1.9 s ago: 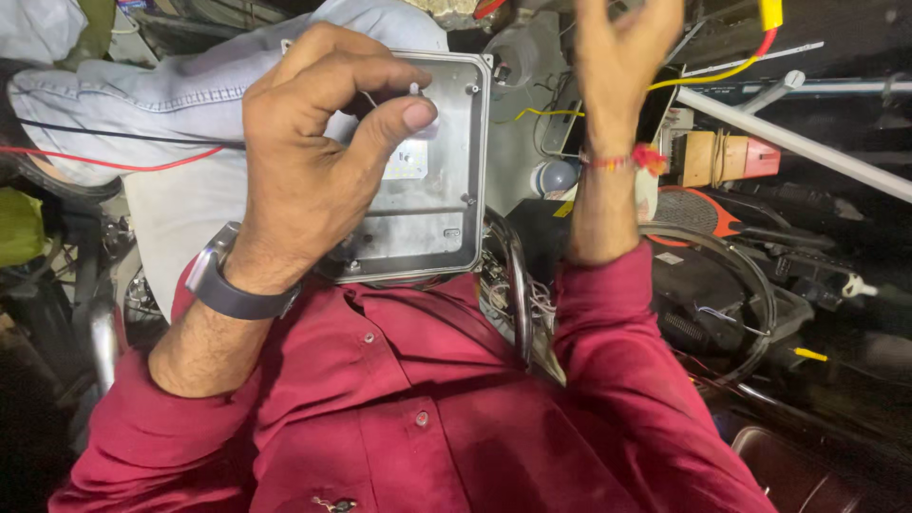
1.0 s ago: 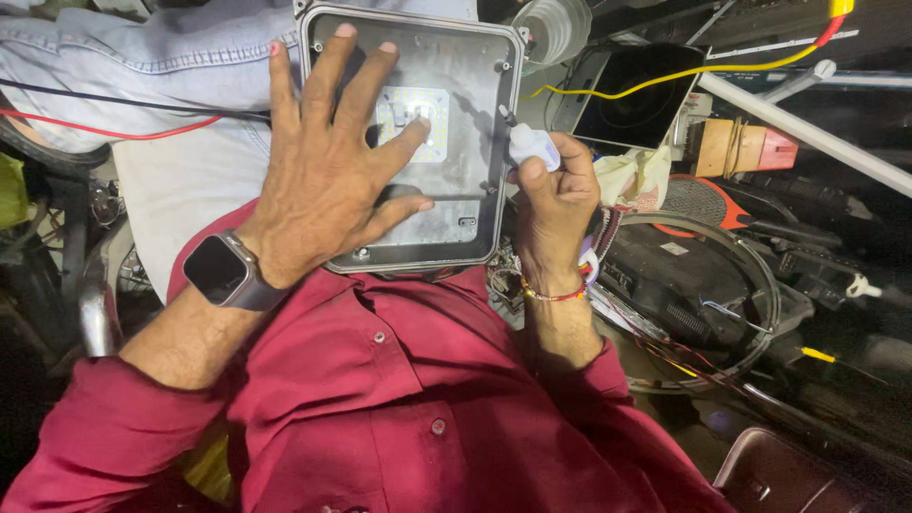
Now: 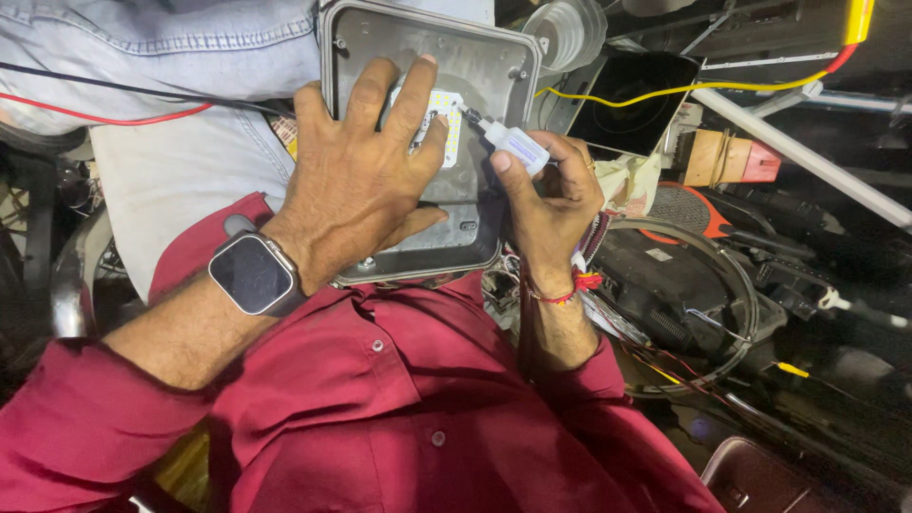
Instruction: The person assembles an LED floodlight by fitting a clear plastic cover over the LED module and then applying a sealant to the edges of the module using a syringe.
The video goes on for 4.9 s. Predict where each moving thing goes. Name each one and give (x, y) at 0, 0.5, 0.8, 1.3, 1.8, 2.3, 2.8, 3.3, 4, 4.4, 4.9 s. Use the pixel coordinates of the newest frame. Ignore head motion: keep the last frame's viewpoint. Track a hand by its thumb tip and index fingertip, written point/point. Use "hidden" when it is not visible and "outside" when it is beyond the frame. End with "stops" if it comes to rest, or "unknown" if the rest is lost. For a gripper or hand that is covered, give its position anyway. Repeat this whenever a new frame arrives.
small white glue bottle with nozzle: (519, 147) (519, 146) (516, 146) (518, 144) (564, 146) (556, 185) (510, 225) (494, 222) (490, 222) (493, 222) (527, 224)
right hand: (499, 158)/(525, 135) (502, 158)/(526, 137) (497, 157)/(523, 136) (501, 155)/(529, 135) (590, 165)/(569, 131) (569, 201)/(565, 168) (502, 238)/(521, 217) (479, 235)/(506, 221) (475, 233)/(503, 222) (478, 232)/(505, 221) (518, 242)/(544, 222)

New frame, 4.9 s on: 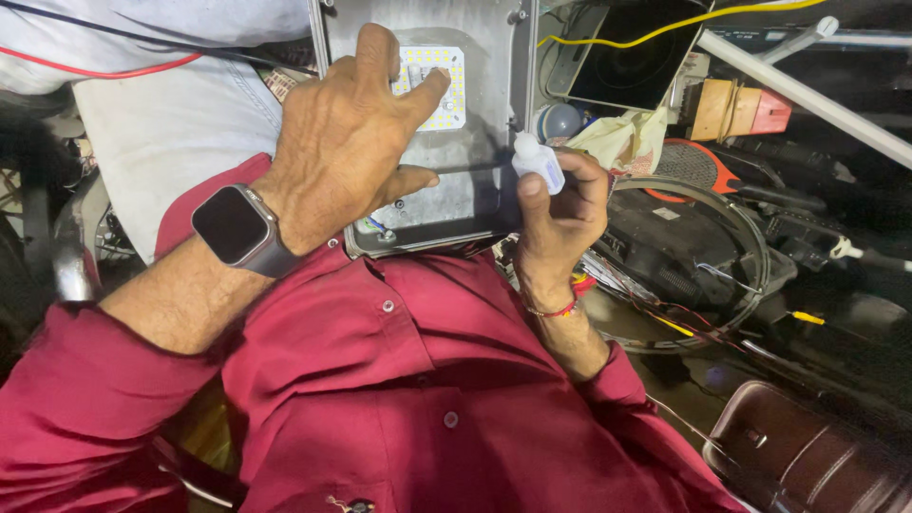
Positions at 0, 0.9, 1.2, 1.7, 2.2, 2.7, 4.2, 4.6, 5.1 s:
small white glue bottle with nozzle: (537, 162) (466, 159) (466, 159) (469, 161) (473, 160) (476, 161) (506, 48) (485, 56) (474, 47)
left hand: (421, 184)/(441, 77) (394, 165)/(427, 88) (398, 167)/(431, 85) (397, 168)/(434, 84) (399, 168)/(441, 77) (401, 169)/(444, 76) (441, 192)/(446, 70) (425, 180)/(435, 67) (431, 195)/(432, 63)
right hand: (529, 181)/(555, 160) (453, 176)/(487, 155) (451, 177)/(483, 154) (454, 176)/(484, 153) (458, 176)/(487, 152) (460, 176)/(489, 151) (492, 74)/(516, 27) (475, 81)/(495, 37) (465, 70)/(477, 29)

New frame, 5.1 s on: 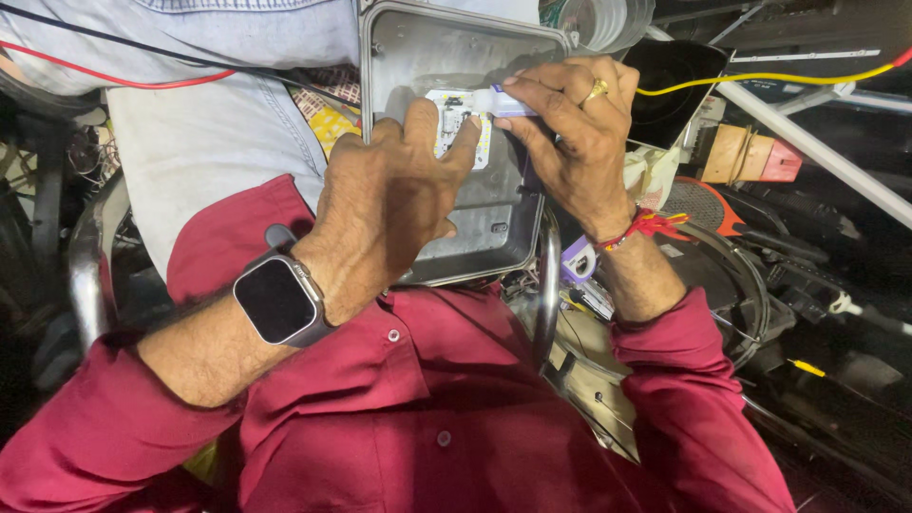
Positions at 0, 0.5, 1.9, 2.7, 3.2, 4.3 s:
small white glue bottle with nozzle: (503, 103) (498, 101) (549, 96) (539, 104) (565, 95) (548, 62)
left hand: (447, 234)/(461, 113) (445, 230)/(466, 117) (461, 224)/(465, 121) (440, 226)/(460, 121) (448, 204)/(480, 108) (455, 168)/(488, 63)
right hand: (492, 121)/(508, 87) (495, 121)/(506, 83) (540, 117)/(565, 78) (521, 123)/(554, 88) (544, 114)/(577, 73) (531, 85)/(562, 43)

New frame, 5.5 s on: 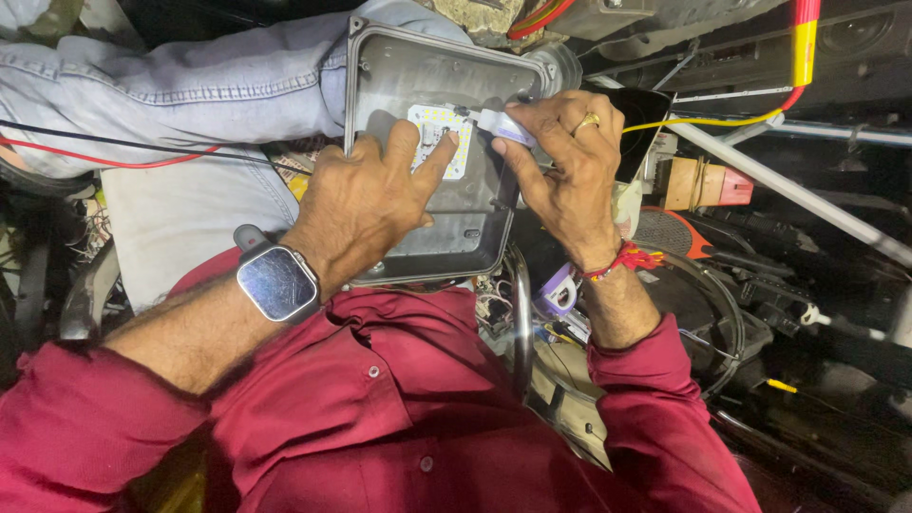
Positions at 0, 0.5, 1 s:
small white glue bottle with nozzle: (506, 127) (512, 131) (554, 139)
right hand: (495, 146)/(511, 110) (503, 149)/(519, 114) (538, 152)/(562, 125)

